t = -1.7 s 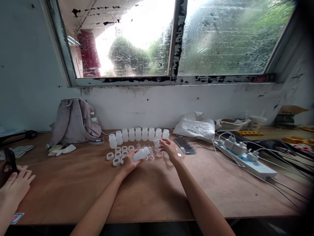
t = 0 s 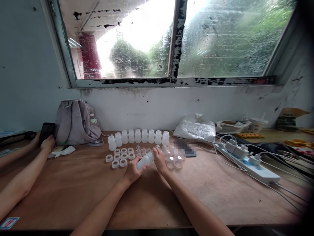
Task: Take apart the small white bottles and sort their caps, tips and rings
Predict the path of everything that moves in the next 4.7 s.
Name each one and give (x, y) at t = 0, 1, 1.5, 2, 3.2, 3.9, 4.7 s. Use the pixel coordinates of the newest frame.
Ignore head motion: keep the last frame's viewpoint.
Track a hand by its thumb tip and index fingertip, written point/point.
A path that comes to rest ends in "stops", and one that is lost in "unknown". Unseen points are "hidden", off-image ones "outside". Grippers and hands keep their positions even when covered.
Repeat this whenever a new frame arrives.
white bottle with ring and tip: (144, 162) (96, 139) (100, 143) (104, 147) stops
clear bottle cap: (151, 156) (90, 135) (96, 137) (102, 138) stops
white screw ring: (123, 163) (123, 163) (123, 163) (123, 163) (140, 152) (142, 157) (142, 161)
left hand: (146, 164)/(145, 160) (102, 140)/(97, 140) unknown
right hand: (154, 147)/(154, 153) (145, 153)/(144, 154) (142, 160)/(139, 157) (145, 158)/(143, 155) (145, 160)/(144, 158) (146, 162)/(144, 162) (147, 163)/(144, 159)

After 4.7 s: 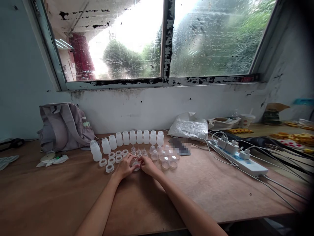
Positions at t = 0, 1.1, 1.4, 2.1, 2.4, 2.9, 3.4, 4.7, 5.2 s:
small white bottle: (106, 146) (106, 146) (106, 146) (106, 146) (106, 146) (106, 146) (106, 146) (138, 164) (137, 164)
white screw ring: (136, 165) (139, 161) (139, 160) (141, 160) (139, 157) (138, 159) (136, 158) (138, 154) (136, 155)
clear silicone tip: (138, 163) (140, 157) (139, 157) (142, 156) (139, 153) (138, 157) (134, 154) (139, 149) (136, 150)
right hand: (142, 166)/(138, 162) (143, 159)/(142, 158) (142, 159)/(142, 157) (144, 158)/(143, 156) (143, 159)/(142, 157) (142, 160)/(138, 155) (136, 161)/(136, 156) (141, 154)/(139, 148) (137, 158)/(138, 152)

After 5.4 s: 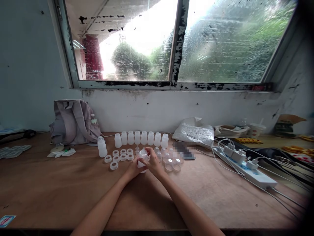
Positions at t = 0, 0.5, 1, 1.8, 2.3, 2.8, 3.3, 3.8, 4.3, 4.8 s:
small white bottle: (142, 164) (141, 162) (141, 162) (141, 166) (142, 158) (137, 154) (139, 157) (141, 157) (141, 160) (146, 159)
clear bottle cap: hidden hidden hidden hidden hidden (159, 156) (151, 147) (150, 151) (149, 156) (146, 152)
white screw ring: (143, 154) (142, 153) (142, 153) (145, 154) (145, 151) (142, 149) (144, 153) (147, 153) (147, 157) (149, 154)
clear silicone tip: (143, 149) (142, 148) (143, 149) (147, 149) (147, 147) (145, 147) (147, 151) (150, 151) hidden hidden
left hand: (146, 167)/(145, 158) (145, 166)/(144, 157) (144, 164)/(143, 158) (144, 161)/(149, 164) (145, 162)/(141, 155) (139, 158)/(135, 151) (140, 159)/(139, 153) (142, 161)/(141, 155) (144, 164)/(142, 159) (147, 165)/(146, 159)
right hand: (142, 158)/(145, 150) (142, 160)/(145, 151) (141, 160)/(144, 152) (147, 151)/(142, 150) (147, 151)/(146, 146) (158, 152)/(161, 154) (155, 146)/(153, 144) (153, 148)/(151, 146) (154, 152)/(153, 151) unknown

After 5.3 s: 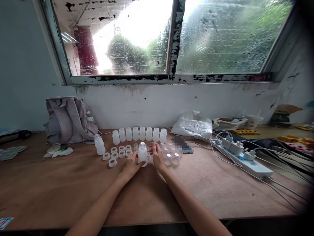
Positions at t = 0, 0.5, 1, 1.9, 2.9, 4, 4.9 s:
small white bottle: (142, 155) (143, 156) (111, 139) (108, 140) stops
clear bottle cap: (142, 146) (141, 146) (109, 132) (107, 133) stops
white screw ring: (142, 149) (142, 150) (110, 135) (107, 136) stops
white screw ring: (129, 153) (129, 153) (129, 153) (129, 153) (136, 157) (140, 157) (141, 157)
clear silicone tip: hidden hidden (148, 157) (148, 157) (142, 155) stops
left hand: (145, 162)/(140, 157) (144, 144)/(143, 140) (112, 128)/(109, 128) (129, 152)/(126, 151) (140, 159)/(138, 154) (137, 153)/(138, 153) (137, 163)/(139, 159)
right hand: (154, 144)/(150, 143) (153, 147)/(151, 146) (151, 149)/(149, 147) (148, 157)/(149, 155) (147, 157)/(141, 154) (144, 157)/(143, 155) (144, 156)/(144, 155)

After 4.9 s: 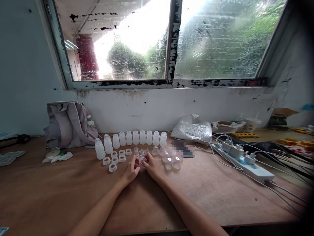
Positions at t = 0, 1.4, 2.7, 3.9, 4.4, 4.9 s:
small white bottle: (116, 141) (116, 141) (116, 139) (141, 157) stops
white screw ring: (141, 161) (141, 162) (137, 158) (145, 151) (147, 152) (146, 154)
clear silicone tip: (142, 158) (143, 160) (140, 159) (149, 152) stops
left hand: (138, 168)/(139, 163) (140, 166)/(140, 165) (120, 141)/(117, 134) (144, 164)/(139, 152) (137, 160)/(137, 152) (137, 161)/(138, 152)
right hand: (144, 161)/(145, 160) (144, 163)/(142, 160) (141, 157)/(143, 160) (150, 151)/(151, 152) (152, 150)/(153, 150) (151, 150)/(153, 154)

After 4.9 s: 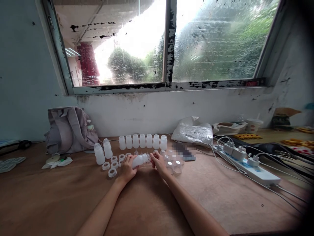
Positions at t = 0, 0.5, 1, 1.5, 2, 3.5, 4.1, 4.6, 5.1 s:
small white bottle: (138, 161) (140, 160) (147, 169) (144, 172) (144, 172) (141, 163) (141, 163) (139, 168) (139, 168)
clear bottle cap: (169, 167) (169, 167) (169, 167) (169, 167) (169, 167) (154, 152) (150, 158) (147, 162) (146, 163)
white screw ring: (146, 158) (146, 155) (150, 160) (150, 160) (150, 159) (147, 160) (147, 160) (145, 165) (144, 165)
left hand: (137, 165)/(138, 156) (141, 165)/(140, 159) (150, 169)/(151, 167) (144, 166)/(153, 171) (145, 166)/(152, 173) (141, 167)/(141, 159) (140, 166)/(141, 160) (136, 159)/(138, 164) (135, 160)/(137, 165)
right hand: (151, 153)/(153, 157) (150, 154)/(148, 151) (148, 155)/(146, 157) (150, 157)/(143, 157) (148, 156)/(143, 154) (158, 149)/(158, 147) (153, 153)/(153, 157) (152, 158)/(150, 162) (150, 158)/(148, 162)

